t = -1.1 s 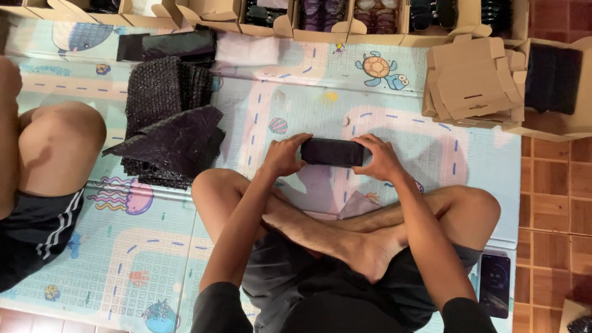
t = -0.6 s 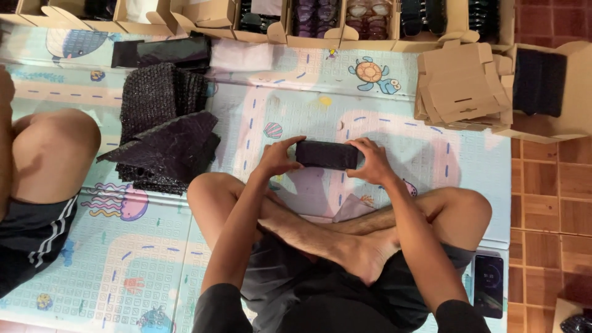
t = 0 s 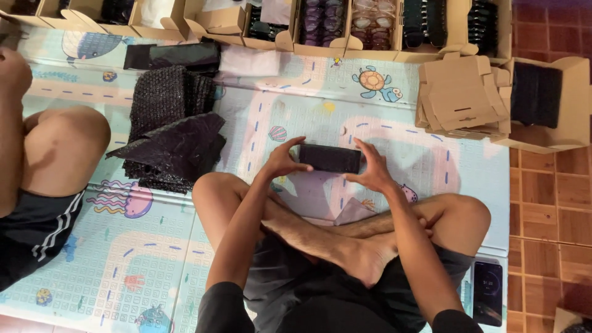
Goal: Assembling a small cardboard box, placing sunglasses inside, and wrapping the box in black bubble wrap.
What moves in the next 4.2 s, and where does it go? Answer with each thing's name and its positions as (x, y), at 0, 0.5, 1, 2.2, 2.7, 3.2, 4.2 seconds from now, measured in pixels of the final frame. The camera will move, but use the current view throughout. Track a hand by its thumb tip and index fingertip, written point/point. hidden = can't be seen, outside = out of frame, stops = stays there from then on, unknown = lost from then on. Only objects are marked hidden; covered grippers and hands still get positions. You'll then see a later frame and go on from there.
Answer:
black plastic mailer bag: (184, 55) (184, 55) (193, 59) (192, 18) (284, 113) (315, 185) (289, 159)
left hand: (313, 170)/(306, 139) (245, 89)/(242, 80) (214, 77)/(208, 61) outside (245, 75)/(248, 83) (297, 156)/(290, 148) (258, 133)/(259, 122)
right hand: (344, 179)/(354, 140) (375, 142)/(372, 144) (385, 135)/(374, 146) (382, 132)/(370, 144) (367, 137)/(372, 127) (331, 191)/(330, 160) (335, 175)/(327, 165)

